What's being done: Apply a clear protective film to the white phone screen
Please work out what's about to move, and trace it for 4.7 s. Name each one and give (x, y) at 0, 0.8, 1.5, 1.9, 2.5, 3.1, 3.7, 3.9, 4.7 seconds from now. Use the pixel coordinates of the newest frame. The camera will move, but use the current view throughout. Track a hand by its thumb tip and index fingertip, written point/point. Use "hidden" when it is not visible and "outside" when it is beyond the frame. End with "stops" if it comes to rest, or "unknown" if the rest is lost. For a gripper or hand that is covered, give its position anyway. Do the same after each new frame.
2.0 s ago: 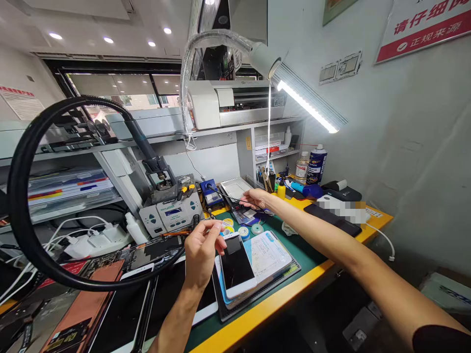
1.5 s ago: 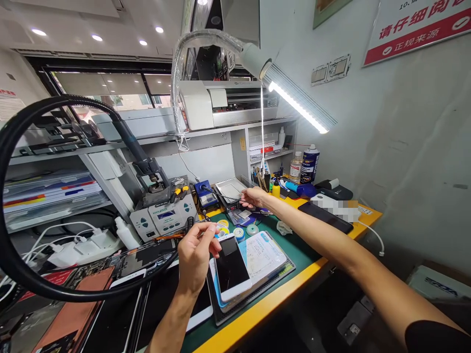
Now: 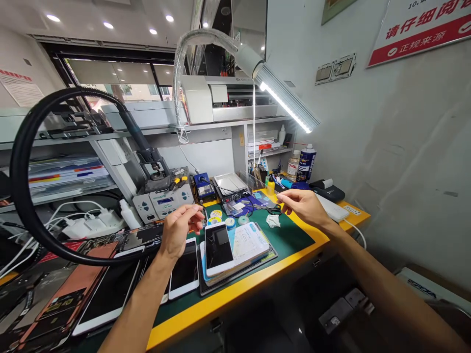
clear protective film: (263, 200) (259, 223) (244, 203) (241, 201) (247, 190) (247, 192) (237, 208) (234, 205) (231, 221)
white smartphone: (218, 247) (218, 247) (219, 248) (223, 250) (235, 243) (238, 241) (231, 245) stops
left hand: (202, 205)/(203, 209) (224, 239)/(222, 236) (207, 253)/(228, 242) (222, 248)/(235, 251) (236, 256)/(232, 237) (240, 252)/(228, 236) (210, 220)/(206, 217) (207, 213)/(206, 204) (228, 238)/(229, 214)
right hand: (278, 196)/(276, 202) (276, 235)/(270, 220) (258, 199)/(257, 196) (256, 200)/(254, 199) (264, 194)/(263, 191) (264, 195)/(262, 193) (255, 205)/(252, 202) (252, 203)/(250, 200) (240, 209)/(238, 209)

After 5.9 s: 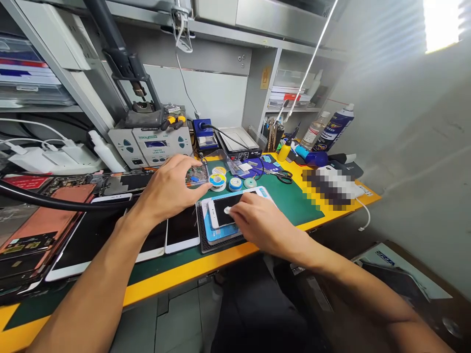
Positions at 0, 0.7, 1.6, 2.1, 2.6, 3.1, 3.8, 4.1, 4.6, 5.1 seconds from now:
small white cleaning wipe: hidden (205, 217) (207, 276) (252, 189) (214, 241) (242, 211) (245, 206) (192, 239) (205, 229) (241, 207)

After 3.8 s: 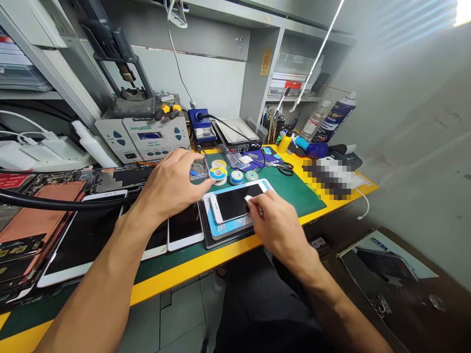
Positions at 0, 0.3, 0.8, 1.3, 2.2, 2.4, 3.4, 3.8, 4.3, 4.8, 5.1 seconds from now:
small white cleaning wipe: (249, 199) (197, 235) (210, 224) (245, 200) (205, 218) (239, 196) (213, 218) (202, 227) (257, 177) (263, 226) (278, 207)
right hand: (253, 202)/(252, 209) (213, 225)/(213, 234) (221, 227)/(224, 237) (251, 204)/(250, 210) (221, 224)/(216, 231) (245, 201)/(246, 209) (228, 191)/(227, 197) (209, 231)/(209, 239) (259, 181)/(261, 186) (271, 223)/(269, 226) (286, 206)/(285, 210)

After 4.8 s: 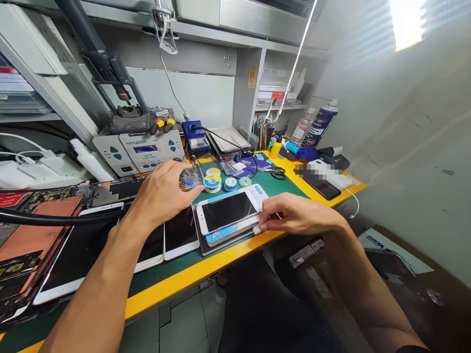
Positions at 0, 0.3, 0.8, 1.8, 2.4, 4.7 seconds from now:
clear protective film: (191, 178) (192, 178) (224, 185) (232, 198) (230, 205) (228, 209)
small white cleaning wipe: (257, 229) (270, 210) (280, 184) (275, 188) (275, 188) hidden
left hand: (202, 186)/(191, 167) (202, 186)/(191, 167) (219, 199)/(212, 176) (216, 199)/(214, 186) (204, 202)/(200, 205) (203, 208)/(198, 208)
right hand: (263, 226)/(261, 229) (275, 209)/(276, 213) (284, 174)/(278, 172) (248, 184)/(249, 185) (247, 186)/(248, 188) (248, 191)/(248, 192)

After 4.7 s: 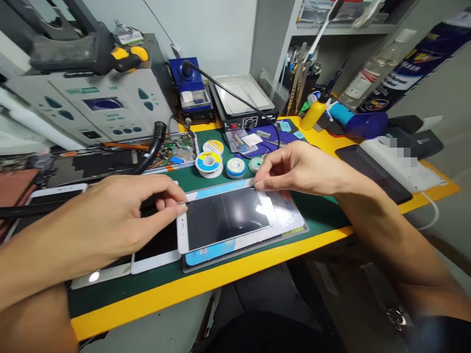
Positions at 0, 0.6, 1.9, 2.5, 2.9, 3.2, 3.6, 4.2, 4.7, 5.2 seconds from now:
clear protective film: (224, 214) (227, 214) (225, 214) (224, 215) (223, 216) (224, 215) (225, 214) (224, 214) (224, 211) (220, 199)
left hand: (186, 209)/(181, 205) (181, 208)/(180, 213) (183, 208)/(182, 209) (185, 206)/(181, 211) (185, 208)/(177, 207) (185, 206)/(181, 208) (183, 208)/(183, 206) (187, 208)/(181, 213) (210, 236)/(199, 195) (197, 197)/(190, 189)
right hand: (260, 188)/(259, 189) (254, 190)/(257, 188) (254, 188)/(255, 190) (256, 189)/(255, 190) (259, 187)/(257, 189) (258, 188)/(256, 191) (256, 190)/(256, 190) (258, 188)/(258, 191) (256, 197)/(254, 183) (258, 179)/(265, 172)

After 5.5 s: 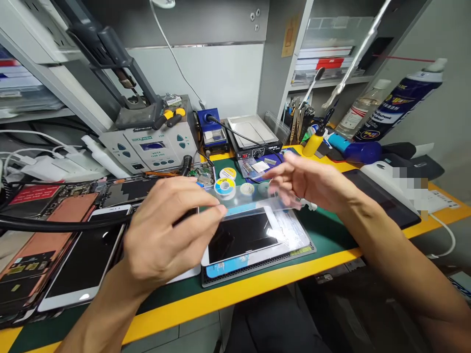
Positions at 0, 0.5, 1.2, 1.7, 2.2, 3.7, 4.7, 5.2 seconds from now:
clear protective film: (247, 199) (240, 222) (240, 230) stops
left hand: (214, 219)/(227, 222) (219, 212)/(213, 201) (214, 223)/(204, 224) stops
right hand: (281, 163)/(268, 180) (271, 201)/(263, 191) (267, 212)/(266, 208) (267, 212)/(267, 209) (266, 213)/(267, 209) stops

